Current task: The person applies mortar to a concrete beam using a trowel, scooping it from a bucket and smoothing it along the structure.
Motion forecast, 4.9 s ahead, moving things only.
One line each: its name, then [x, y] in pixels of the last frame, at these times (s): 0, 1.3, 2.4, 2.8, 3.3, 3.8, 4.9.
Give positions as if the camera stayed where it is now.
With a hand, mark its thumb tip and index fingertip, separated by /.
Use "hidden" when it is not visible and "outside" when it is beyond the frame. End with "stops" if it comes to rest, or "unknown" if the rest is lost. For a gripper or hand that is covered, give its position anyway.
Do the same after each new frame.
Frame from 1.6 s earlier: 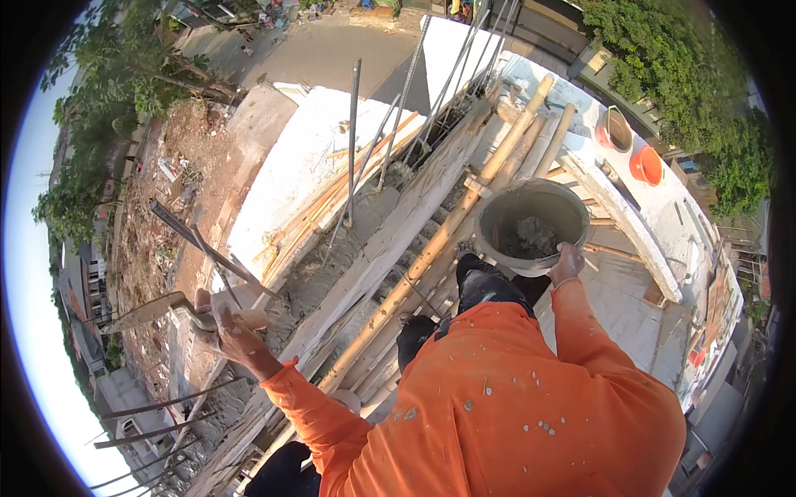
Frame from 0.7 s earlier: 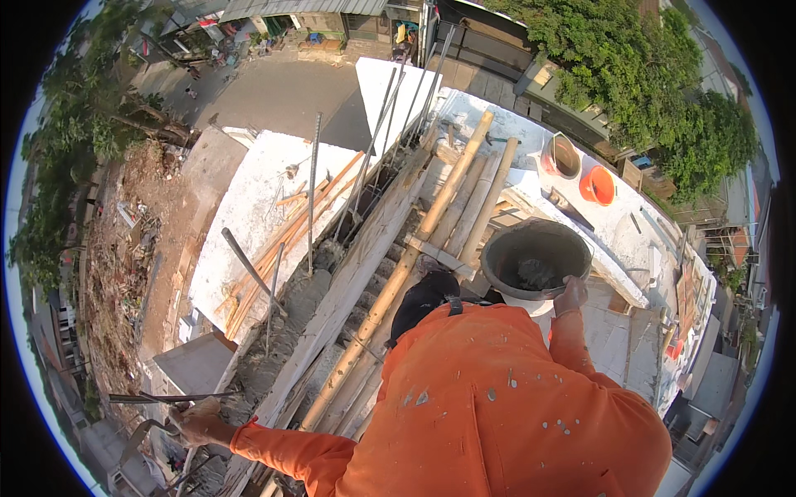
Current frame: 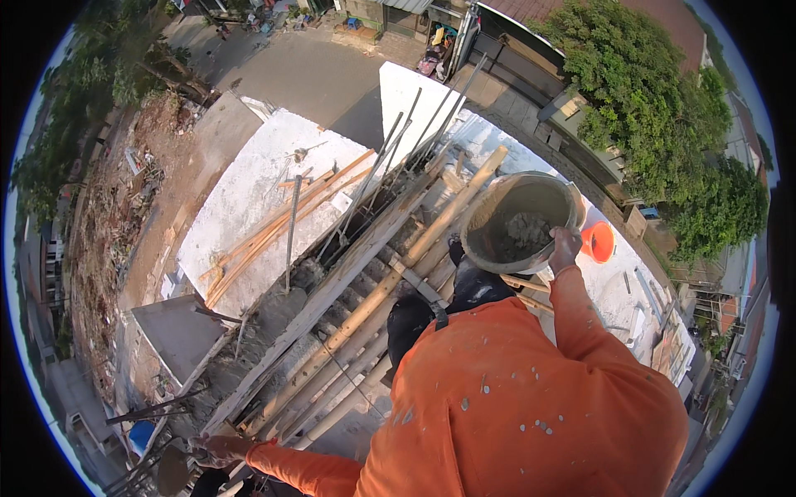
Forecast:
mortar-coated bucket: [520, 224] [478, 181] [471, 160] [490, 159] [470, 204] [512, 220] [470, 199]
steel trowel with wooden handle: [175, 465] [467, 181] [444, 189] [502, 183] [461, 230] [364, 245] [470, 201]
left hand: [194, 434]/[196, 439] [466, 224]/[460, 216] [440, 218]/[433, 214] [489, 228]/[487, 221] [454, 275]/[444, 258] [363, 266]/[363, 267] [456, 246]/[445, 234]
right hand: [559, 228]/[558, 228] [511, 179]/[508, 169] [501, 174]/[508, 172] [544, 169]/[538, 154] [516, 198]/[513, 184] [549, 221]/[549, 212] [511, 201]/[507, 187]

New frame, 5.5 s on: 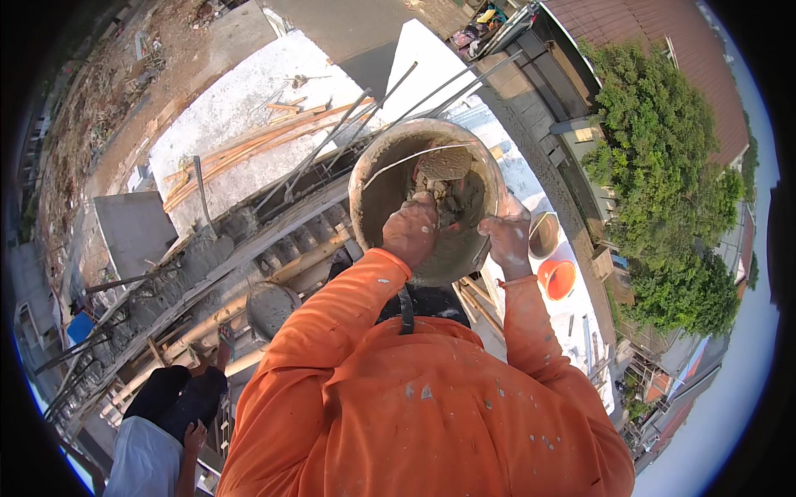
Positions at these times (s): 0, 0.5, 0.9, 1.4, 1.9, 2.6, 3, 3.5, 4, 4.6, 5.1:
mortar-coated bucket: [427, 201] [436, 189] [429, 187] [434, 180] [433, 190] [442, 190] [449, 187] [457, 190] [432, 203] [450, 216] [428, 216]
steel trowel with wooden handle: [440, 168] [421, 185] [420, 169] [419, 188] [403, 206] [437, 195] [440, 188] [424, 187] [437, 210] [299, 232] [275, 247]
left hand: [427, 224]/[420, 215] [404, 218]/[400, 205] [406, 216]/[401, 203] [405, 229]/[400, 215] [394, 251]/[383, 236] [420, 239]/[415, 217] [411, 227]/[408, 204] [408, 222]/[409, 213] [411, 259]/[414, 237] [282, 279]/[282, 271] [271, 296]/[257, 276]
right hand: [487, 220]/[488, 204] [488, 207]/[489, 171] [480, 207]/[483, 185] [469, 203]/[475, 183] [467, 214]/[474, 200] [492, 215]/[502, 189] [492, 204]/[502, 199] [491, 228]/[504, 229] [502, 228]/[506, 197] [493, 227]/[497, 216] [465, 227]/[469, 210]

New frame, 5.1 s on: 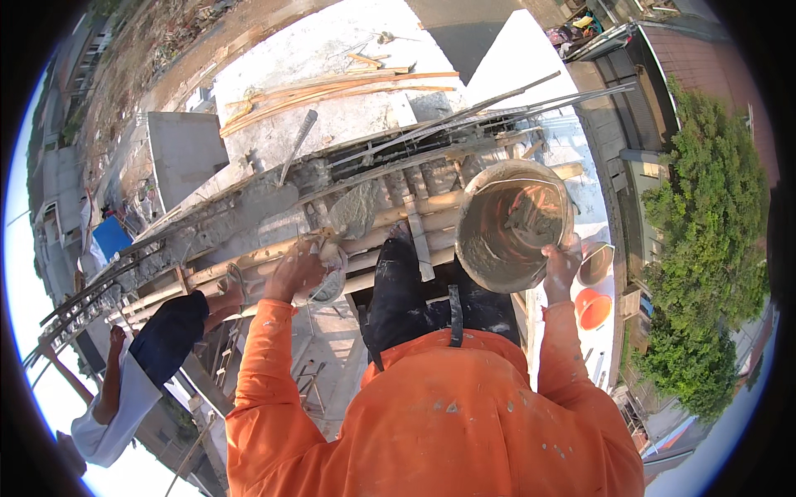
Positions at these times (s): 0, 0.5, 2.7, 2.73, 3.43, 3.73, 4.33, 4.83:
mortar-coated bucket: [515, 226] [509, 211] [539, 223] [539, 223] [532, 210] [541, 208] [547, 201] [545, 199]
steel trowel with wooden handle: [348, 217] [510, 181] [538, 224] [541, 227] [500, 216] [482, 247] [508, 205] [537, 157]
left hand: [334, 269]/[321, 243] [482, 239]/[482, 212] [520, 283]/[512, 275] [532, 284]/[523, 282] [466, 258]/[461, 239] [446, 285]/[445, 260] [482, 233]/[480, 206] [508, 215]/[504, 188]
right hand: [547, 248]/[556, 233] [557, 241]/[568, 212] [585, 254]/[592, 238] [584, 255]/[591, 239] [577, 235]/[586, 220] [583, 232]/[593, 216] [576, 227]/[587, 216] [566, 225]/[579, 216]

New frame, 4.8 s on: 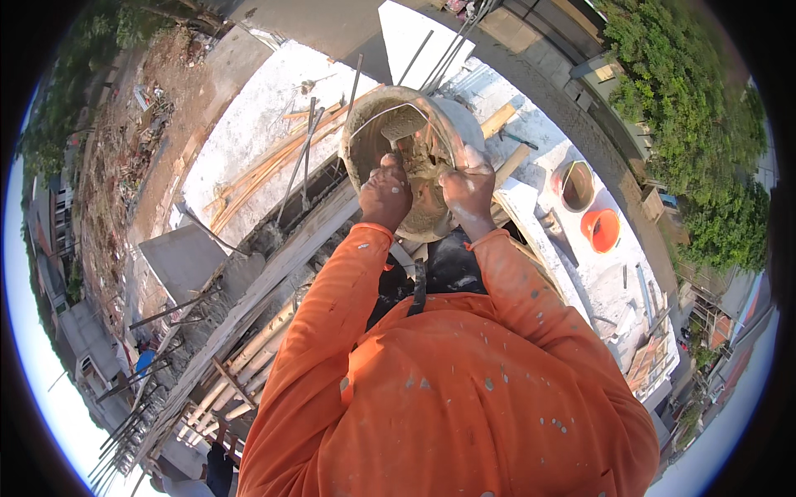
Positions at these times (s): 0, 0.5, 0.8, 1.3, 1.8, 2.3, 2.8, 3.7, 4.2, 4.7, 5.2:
mortar-coated bucket: [413, 159] [411, 154] [397, 157] [403, 168] [404, 175] [442, 204] [434, 195] [302, 288] [325, 402] [477, 335] [412, 385]
steel trowel with wooden handle: [399, 128] [377, 131] [408, 161] [451, 153] [395, 194] [282, 226] [308, 262] [249, 266] [293, 421] [463, 362] [408, 420]
left hand: [399, 190]/[389, 170] [396, 173]/[384, 157] [405, 201]/[403, 194] [429, 222]/[428, 226] [387, 271]/[385, 273] [286, 266]/[280, 252] [332, 303]/[322, 297] [304, 327]/[280, 310] [334, 407]/[329, 409] [473, 338]/[477, 337] [398, 416]/[405, 416]
right hand: [449, 169]/[456, 154] [455, 176]/[459, 156] [450, 185]/[453, 178] [505, 184]/[508, 143] [474, 173]/[472, 155] [509, 211]/[510, 201] [493, 200]/[492, 192] [332, 244]/[288, 217] [298, 171]/[278, 163] [320, 132]/[307, 126] [322, 111]/[316, 104]

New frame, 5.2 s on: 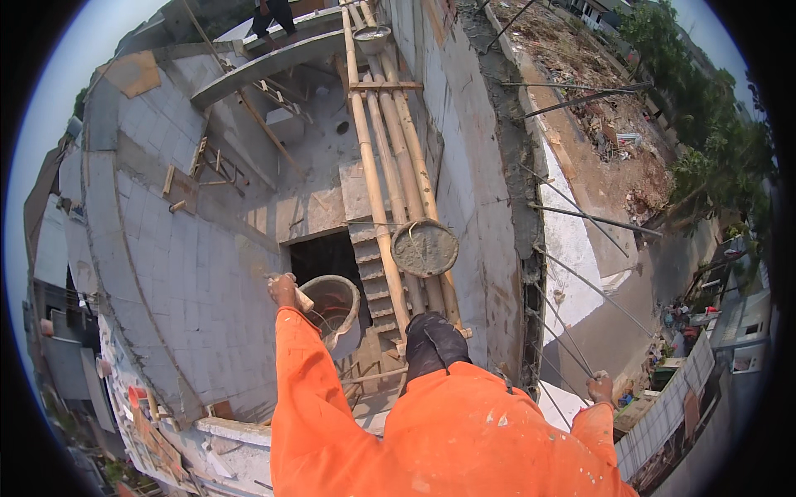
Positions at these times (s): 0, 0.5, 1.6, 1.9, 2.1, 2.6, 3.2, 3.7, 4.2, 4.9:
mortar-coated bucket: [327, 314] [308, 100] hidden hidden hidden hidden hidden hidden hidden hidden
steel trowel with wooden handle: [284, 281] [331, 211] [384, 309] [381, 308] [382, 277] [380, 227] [385, 219] [428, 217] [421, 221] [484, 283]
pale pink mortar bucket: [424, 248] [424, 248] [424, 248] [424, 248] [424, 248] [424, 248] [424, 248] [431, 250] [433, 250] [469, 318]
left hand: [297, 276]/[287, 277] [351, 223]/[344, 222] [361, 351]/[359, 348] [369, 345]/[370, 344] [375, 324]/[377, 326] [394, 263]/[393, 263] [399, 245]/[397, 245] [440, 237]/[441, 242] [435, 240]/[438, 247] [466, 308]/[462, 311]
right hand: [595, 385]/[599, 382] [583, 383]/[588, 379] [578, 376]/[583, 371] [578, 376]/[583, 370] [579, 376]/[582, 372] [587, 388]/[594, 382] [514, 421]/[516, 417] [499, 433]/[501, 432] [470, 432]/[474, 432] [447, 425]/[445, 427]

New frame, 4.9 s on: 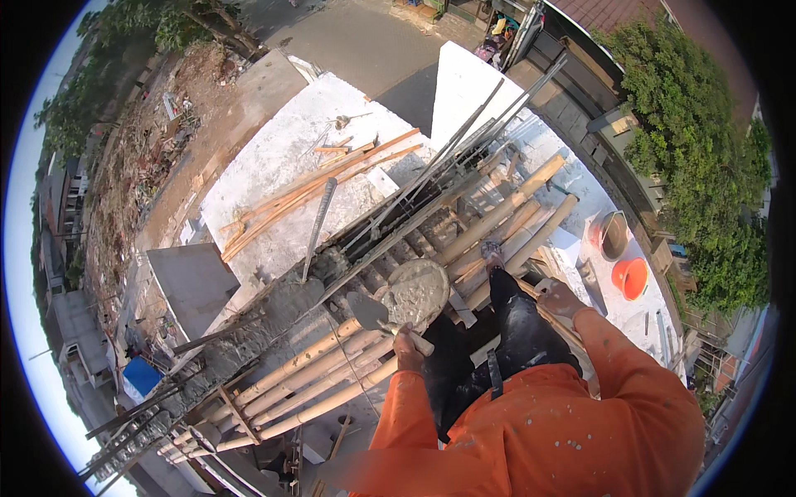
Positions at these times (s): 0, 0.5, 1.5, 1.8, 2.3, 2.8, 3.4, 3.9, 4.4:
steel trowel with wooden handle: [372, 314] [342, 271] [360, 202] [360, 215] [366, 190] [351, 196] [334, 222] [391, 200] [378, 207]
pale pink mortar bucket: [414, 296] [454, 308] [409, 262] [415, 258] [418, 248] [418, 249] [416, 263] stops
left hand: [408, 325]/[412, 323] [420, 367]/[402, 359] [410, 256]/[397, 255] [414, 251]/[404, 253] [415, 236]/[402, 233] [387, 256]/[375, 242] [340, 267]/[324, 258] [365, 189]/[369, 189] [354, 199]/[352, 198]
right hand: [543, 301]/[545, 295] [481, 252]/[460, 258] [445, 264]/[428, 266] [448, 260]/[432, 261] [451, 249]/[438, 251] [446, 249]/[434, 252] [456, 255]/[445, 257] stops

